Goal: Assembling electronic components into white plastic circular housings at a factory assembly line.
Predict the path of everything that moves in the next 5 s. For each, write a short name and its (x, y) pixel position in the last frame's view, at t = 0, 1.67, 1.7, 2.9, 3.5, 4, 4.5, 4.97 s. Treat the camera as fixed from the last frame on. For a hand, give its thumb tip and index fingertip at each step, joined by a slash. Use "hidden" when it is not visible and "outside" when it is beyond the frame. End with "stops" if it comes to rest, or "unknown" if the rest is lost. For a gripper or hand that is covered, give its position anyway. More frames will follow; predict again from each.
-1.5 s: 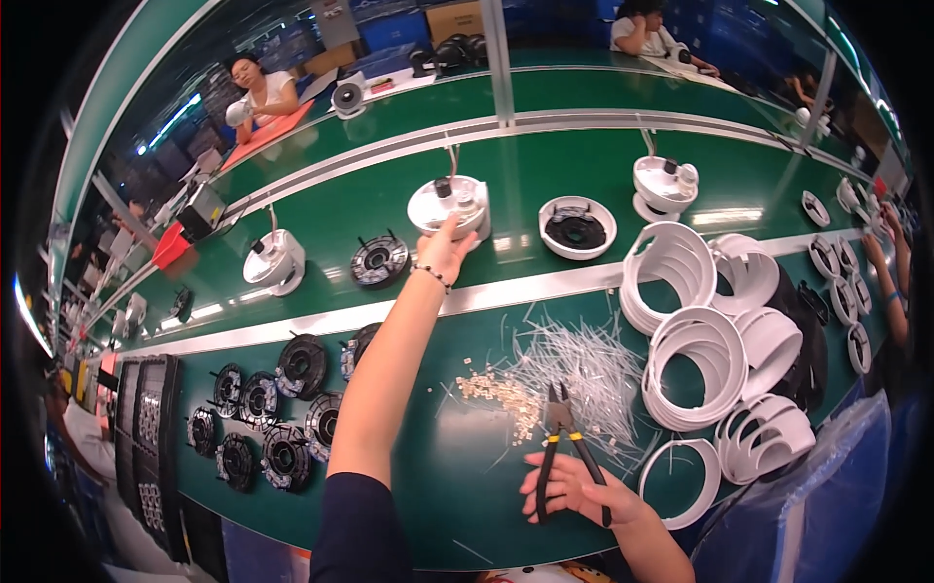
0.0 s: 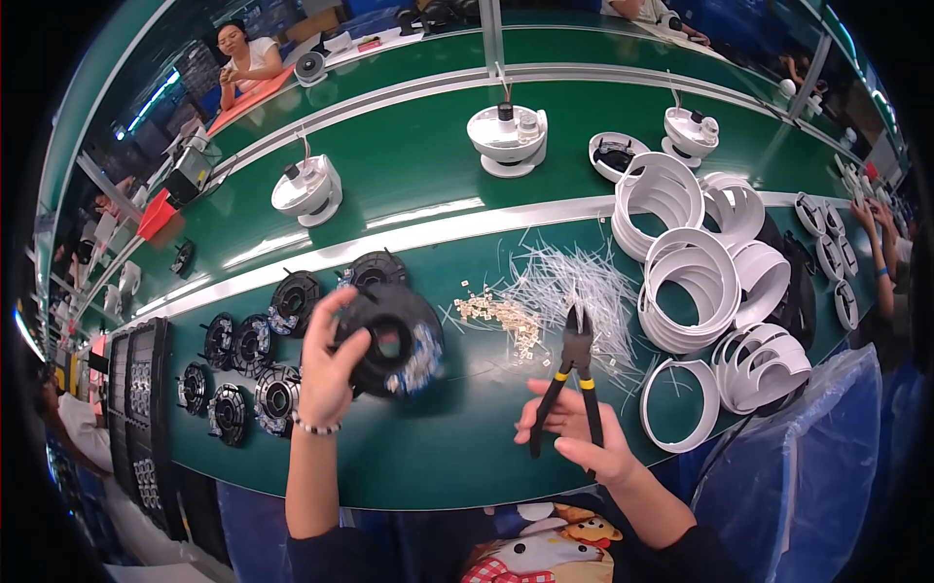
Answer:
black and yellow cutting pliers: (574, 372) (531, 341) (534, 346) (547, 406) (497, 434) (502, 414) stops
white camera base with wires: (306, 189) (464, 282) (471, 290) (478, 125) (511, 144) stops
black disc with circuit board: (388, 341) (409, 385) (409, 385) (409, 385) (409, 385) (421, 382) (422, 355) (414, 345)
white plastic housing ring: (680, 404) (680, 404) (680, 404) (680, 404) (680, 404) (680, 404) (676, 404) (522, 427)
left hand: (362, 338)/(350, 293) (409, 326)/(409, 241) (411, 334)/(412, 244) (461, 159)/(438, 120) (453, 178)/(449, 178) (411, 365)/(417, 328) (400, 345)/(393, 324) (393, 345)/(390, 323)
right hand: (558, 446)/(530, 381) (587, 388)/(497, 389) (586, 386)/(496, 389) (573, 460)/(506, 442) (517, 458)/(467, 468) (574, 497)/(585, 438) (645, 439)/(657, 437) (506, 484)/(510, 477)

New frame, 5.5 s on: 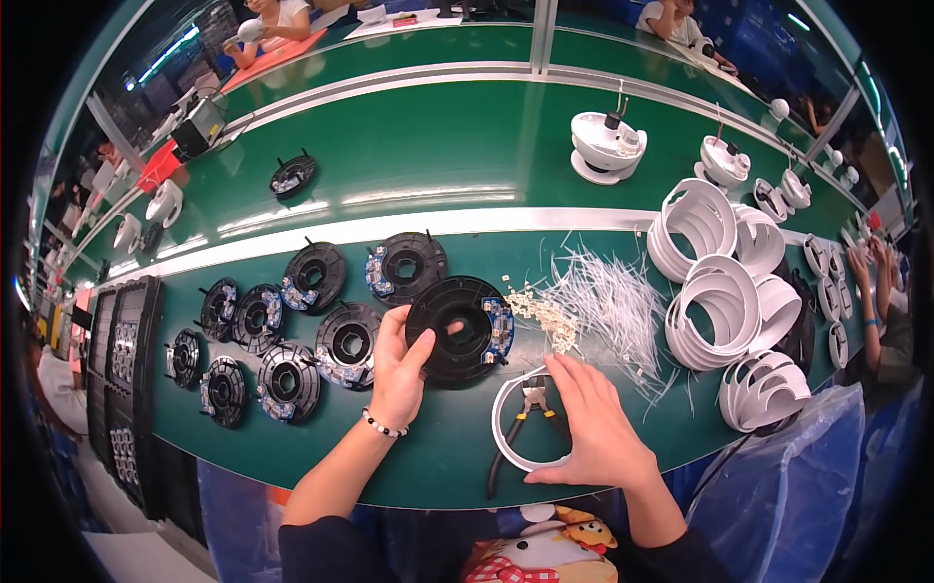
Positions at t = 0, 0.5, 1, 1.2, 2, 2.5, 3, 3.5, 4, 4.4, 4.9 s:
black disc with circuit board: (460, 332) (529, 328) (519, 352) (510, 359) (548, 184) (720, 173) stops
black disc with circuit board: (407, 268) (407, 268) (407, 268) (407, 268) (407, 268) (407, 268) (423, 276) (438, 274) (497, 343) (491, 358) (479, 357)
white plastic housing ring: (537, 420) (534, 327) (519, 354) (511, 361) (547, 187) (720, 173) stops
white plastic housing ring: (718, 308) (718, 308) (718, 308) (718, 308) (718, 308) (744, 327) (545, 425) (545, 411) (509, 336) (493, 362) (481, 357)
left hand: (433, 332)/(425, 305) (479, 335)/(504, 310) (436, 308)/(511, 309) (433, 316)/(507, 322) (477, 166)/(508, 177) (456, 173)/(442, 157) (401, 261)/(389, 250) (448, 322)/(411, 281) (419, 329)/(495, 310) (429, 321)/(487, 311) (405, 331)/(483, 315)
right hand: (537, 470)/(555, 359) (510, 390)/(576, 276) (496, 415)/(545, 292) (498, 425)/(528, 301) (692, 353)/(709, 325) (722, 360)/(728, 354) (505, 491)/(508, 455) (544, 468)/(562, 346) (482, 402)/(557, 280) (468, 421)/(540, 298) (460, 412)/(536, 297)

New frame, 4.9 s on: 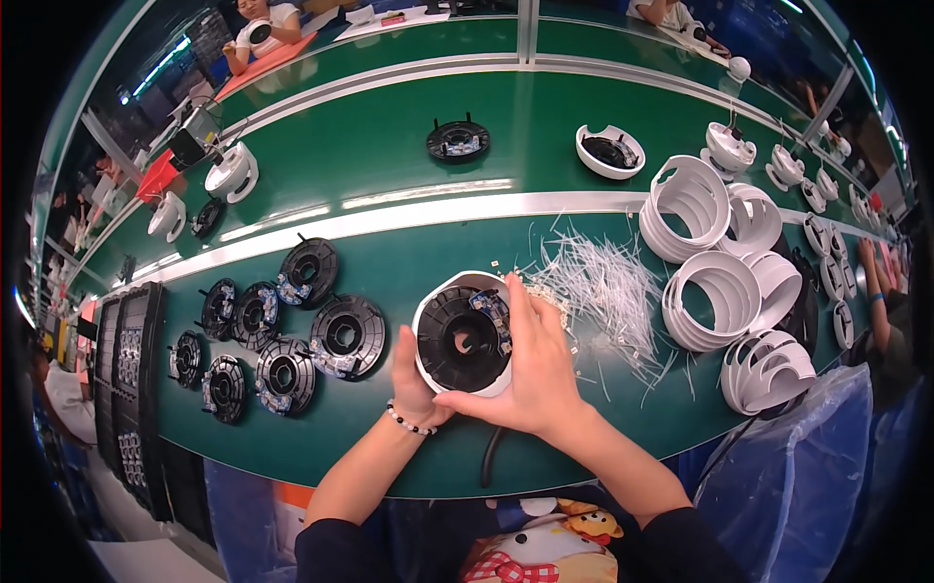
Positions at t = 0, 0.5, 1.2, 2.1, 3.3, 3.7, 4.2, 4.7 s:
black disc with circuit board: (464, 340) (529, 296) (377, 153) (437, 135) stops
black disc with circuit board: (458, 141) (458, 141) (458, 141) (515, 145) (437, 287) (491, 319) (481, 350) (468, 346)
white plastic housing ring: (466, 340) (501, 292) (373, 158) (437, 136) stops
white plastic housing ring: (715, 297) (715, 297) (719, 298) (527, 408) (553, 402) (514, 317) (483, 350) (466, 345)
left hand: (393, 318)/(473, 300) (408, 274)/(447, 250) (320, 158)/(331, 164) (508, 134)/(497, 123) (420, 301)/(410, 276) (494, 362)/(460, 294) (419, 304)/(486, 303) (378, 310)/(470, 296)
right hand: (451, 398)/(523, 279) (463, 385)/(552, 282) (698, 340)/(706, 332) (572, 466)/(563, 455) (554, 460)/(541, 351) (493, 383)/(561, 271) (474, 419)/(531, 286) (451, 405)/(515, 284)

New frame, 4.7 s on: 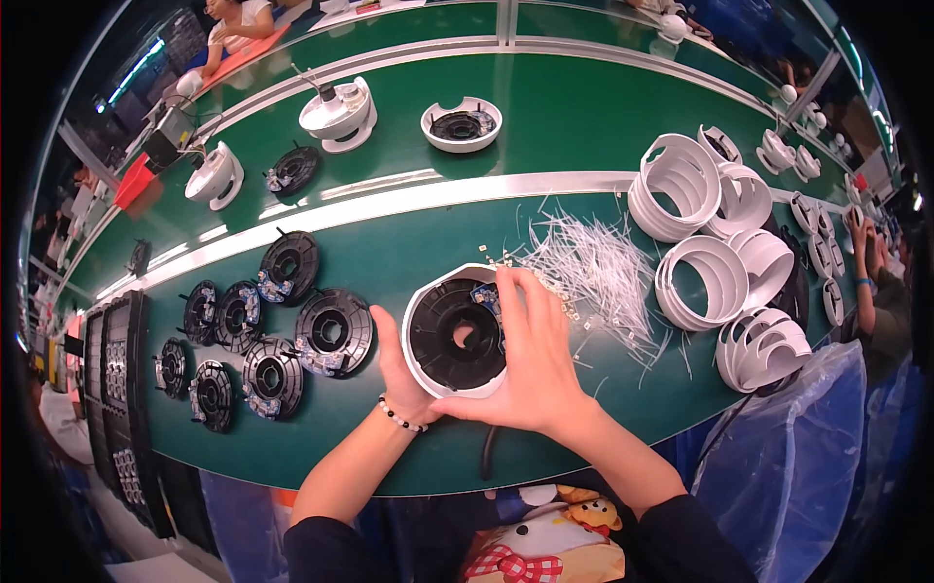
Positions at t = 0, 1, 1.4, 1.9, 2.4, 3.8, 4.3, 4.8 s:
black and yellow cutting pliers: (489, 449) (489, 449) (489, 449) (489, 449) (489, 449) (527, 377) (573, 306) (685, 266)
black disc with circuit board: (461, 335) (462, 331) (546, 212) (622, 124) (689, 129) stops
white plastic housing ring: (461, 335) (460, 331) (540, 212) (621, 126) (689, 130) stops
left hand: (368, 304)/(461, 284) (406, 319)/(462, 281) (470, 179)/(503, 179) (593, 100)/(592, 104) (613, 101)/(605, 97) (475, 285)/(447, 263) (548, 366)/(531, 370) (595, 277)/(594, 275)
right hand: (449, 397)/(508, 270) (435, 392)/(519, 268) (520, 348)/(625, 249) (517, 418)/(527, 402) (499, 422)/(516, 408) (562, 421)/(573, 411) (598, 394)/(603, 356) (628, 313)/(627, 281)

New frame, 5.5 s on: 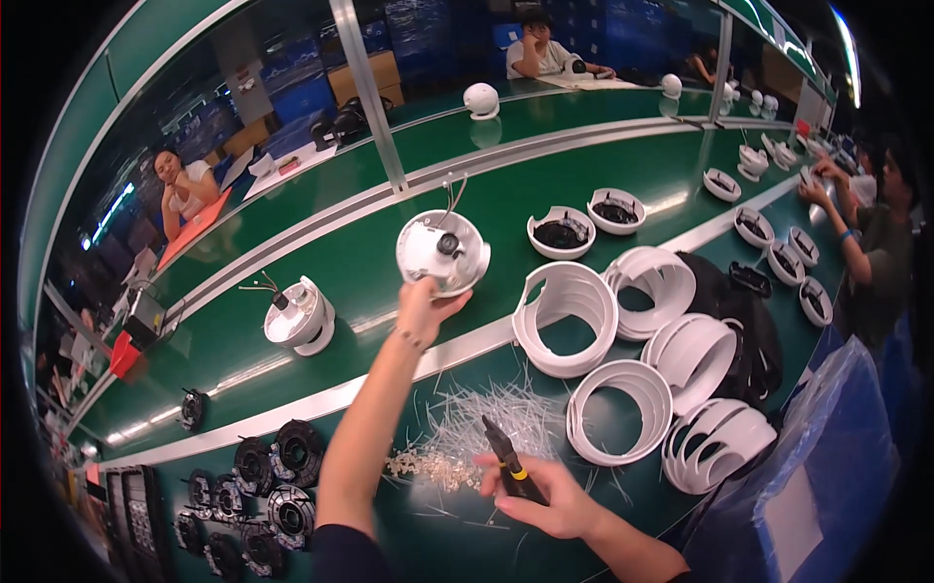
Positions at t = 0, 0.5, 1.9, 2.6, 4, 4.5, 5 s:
black and yellow cutting pliers: (512, 465) (494, 437) (518, 418) (501, 480) (505, 438) (513, 431) (484, 482)
white camera base with wires: (442, 254) (390, 446) (415, 415) (279, 317) (339, 320) stops
white camera base with wires: (299, 318) (299, 318) (299, 318) (299, 318) (440, 492) (406, 407) (440, 272)
left hand: (439, 286)/(444, 266) (366, 476)/(360, 408) (395, 446)/(376, 378) (286, 310)/(297, 310) (397, 492)/(413, 413) (379, 401)/(358, 333) (440, 266)/(445, 264)
right hand: (499, 502)/(482, 467) (510, 464)/(521, 427) (528, 445)/(540, 415) (520, 479)/(523, 452) (521, 459)/(534, 423) (522, 451)/(535, 426) (505, 494)/(504, 460)

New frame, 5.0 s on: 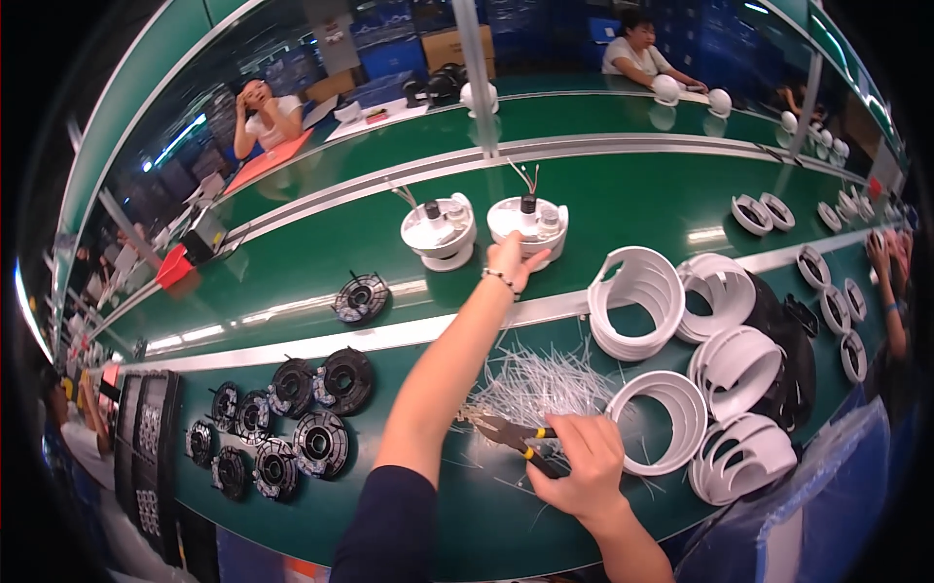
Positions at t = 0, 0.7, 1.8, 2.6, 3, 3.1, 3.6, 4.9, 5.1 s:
black and yellow cutting pliers: (528, 440) (463, 518) (471, 551) (435, 537) stops
white camera base with wires: (527, 229) (548, 266) stops
black disc with circuit board: (360, 299) (382, 290) (364, 437) (369, 437) (361, 440) (357, 437) (323, 445) (331, 435) (358, 450)
white plastic housing ring: (657, 421) (657, 421) (657, 421) (657, 421) (650, 413) (665, 413) (480, 528) (449, 500) (438, 441)
left hand: (520, 228)/(524, 228) (390, 286)/(386, 262) (351, 430)/(355, 408) (360, 434)/(359, 409) (374, 441)/(366, 412) (385, 444)/(372, 411) (366, 431)/(383, 415) (388, 458)/(378, 411) (404, 472)/(401, 422)
right hand: (543, 458)/(554, 421) (494, 529)/(471, 493) (499, 562)/(492, 528) (445, 556)/(452, 520) (630, 465)/(640, 445) (648, 464)/(654, 453) (456, 560)/(469, 565) (459, 544)/(449, 454) (433, 504)/(450, 399)

